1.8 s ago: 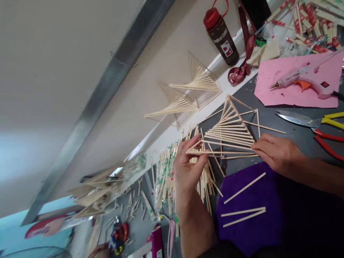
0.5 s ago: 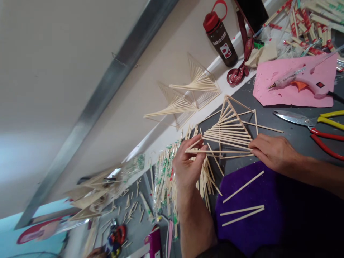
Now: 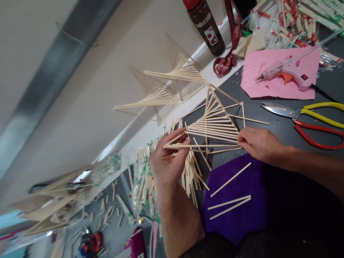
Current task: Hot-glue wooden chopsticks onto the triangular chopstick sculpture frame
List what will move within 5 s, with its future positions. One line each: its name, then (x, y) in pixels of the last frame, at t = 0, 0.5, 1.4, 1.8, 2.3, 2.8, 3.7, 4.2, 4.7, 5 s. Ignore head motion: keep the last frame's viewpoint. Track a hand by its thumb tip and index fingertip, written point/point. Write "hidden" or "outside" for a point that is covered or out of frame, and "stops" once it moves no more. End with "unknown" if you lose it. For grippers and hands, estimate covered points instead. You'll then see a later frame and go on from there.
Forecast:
wooden chopstick: (213, 137) (213, 136) (214, 135) (214, 136) (217, 137) (217, 135) (212, 131) (212, 128) (218, 144) (215, 147)
left hand: (190, 141)/(183, 131) (190, 139)/(184, 130) (189, 146)/(180, 131) (177, 160)/(179, 159) (226, 143)/(228, 134) (227, 136)/(225, 131) (224, 134)/(223, 133) (226, 136)/(226, 134) (219, 139)/(221, 135) (227, 163)/(224, 148)
right hand: (242, 142)/(240, 144) (243, 141)/(242, 139) (246, 141)/(243, 140) (244, 140)/(246, 141) (245, 137)/(249, 139) (245, 139)/(248, 142) (244, 141)/(240, 135) (240, 140)/(242, 139) (260, 139)/(262, 147) (275, 145)/(270, 153)

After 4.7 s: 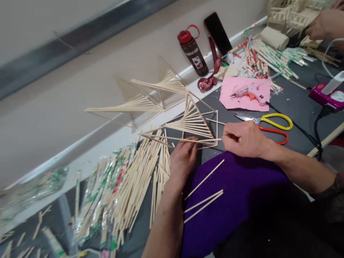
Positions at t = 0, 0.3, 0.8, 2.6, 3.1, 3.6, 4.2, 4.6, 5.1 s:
wooden chopstick: (192, 140) (188, 133) (185, 157) (196, 167) (194, 167) (185, 171) (118, 195) (112, 199) (116, 195)
pink hot glue gun: (249, 92) (249, 92) (249, 92) (249, 92) (254, 81) (237, 103) (181, 172) (181, 175) (176, 185)
left hand: (196, 144)/(199, 141) (200, 157)/(199, 147) (180, 160)/(186, 151) (206, 170)/(207, 159) (203, 170)/(206, 158) (196, 175)/(201, 160) (121, 190)/(132, 178) (113, 195)/(115, 182) (115, 192)/(116, 181)
right hand: (226, 136)/(229, 143) (229, 133)/(229, 141) (215, 156)/(219, 153) (258, 90)/(260, 88) (255, 88)/(259, 86) unknown

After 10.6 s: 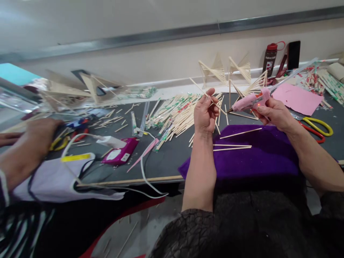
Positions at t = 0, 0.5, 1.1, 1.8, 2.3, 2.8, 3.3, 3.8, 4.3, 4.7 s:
right hand: (253, 108)/(258, 113) (252, 109)/(261, 116) (252, 110)/(258, 113) (251, 110)/(258, 115) (252, 110)/(254, 116) (253, 110)/(251, 114) (252, 109)/(258, 114) stops

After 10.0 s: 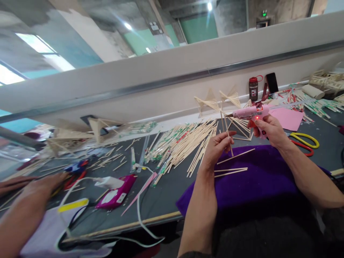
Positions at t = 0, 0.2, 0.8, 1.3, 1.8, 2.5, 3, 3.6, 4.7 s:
right hand: (253, 121)/(250, 126) (255, 120)/(252, 125) (254, 120)/(258, 126) (254, 120)/(259, 127) (253, 120)/(259, 126) (253, 120)/(257, 128) (253, 120)/(257, 127) (256, 117)/(252, 123) (254, 118)/(255, 125)

